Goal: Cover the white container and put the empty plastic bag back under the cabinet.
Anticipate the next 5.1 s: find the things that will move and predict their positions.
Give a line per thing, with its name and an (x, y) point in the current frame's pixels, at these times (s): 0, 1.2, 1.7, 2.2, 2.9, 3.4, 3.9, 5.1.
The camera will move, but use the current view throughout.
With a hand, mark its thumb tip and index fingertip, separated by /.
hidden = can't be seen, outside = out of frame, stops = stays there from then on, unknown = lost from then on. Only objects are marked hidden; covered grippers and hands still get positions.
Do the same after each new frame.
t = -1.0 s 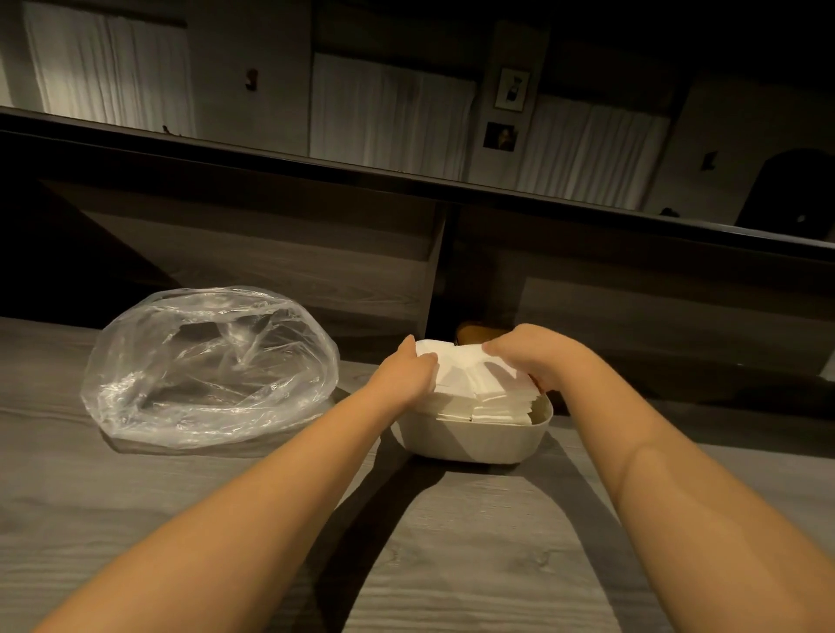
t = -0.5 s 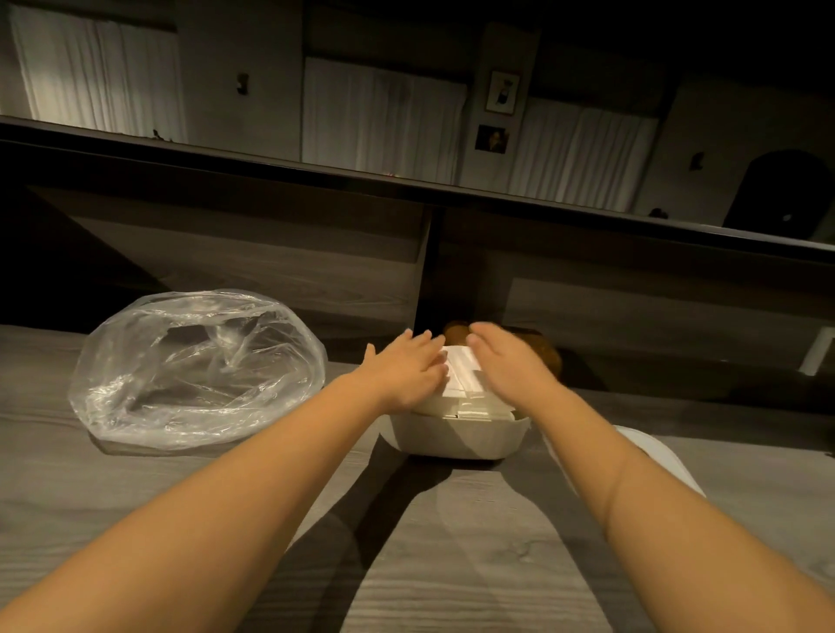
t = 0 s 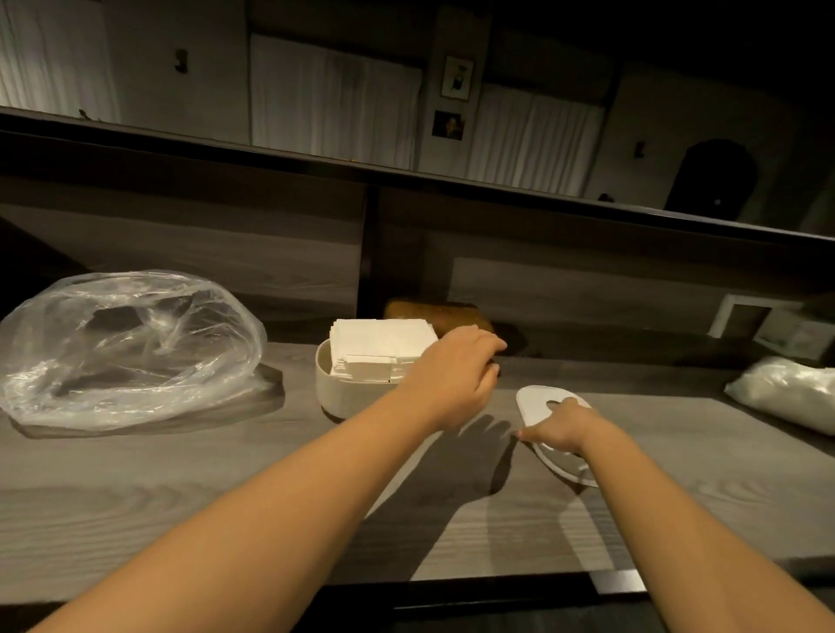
white oval container lid: (561, 431) (464, 268) (385, 330) (385, 338) (403, 342) (376, 342) (376, 342) hidden
clear plastic bag: (130, 350) (130, 350) (130, 350) (130, 350) (130, 350) (87, 370) outside outside
left hand: (500, 359)/(506, 334) (410, 259)/(410, 254) (328, 338)/(350, 326) (356, 306)/(374, 296) (357, 312)/(354, 283) (137, 409)/(114, 390) outside outside
right hand: (510, 434)/(560, 412) (501, 281)/(480, 270) (430, 356)/(391, 320) (408, 317)/(400, 310) (347, 327)/(339, 296) (175, 314)/(194, 301) outside outside

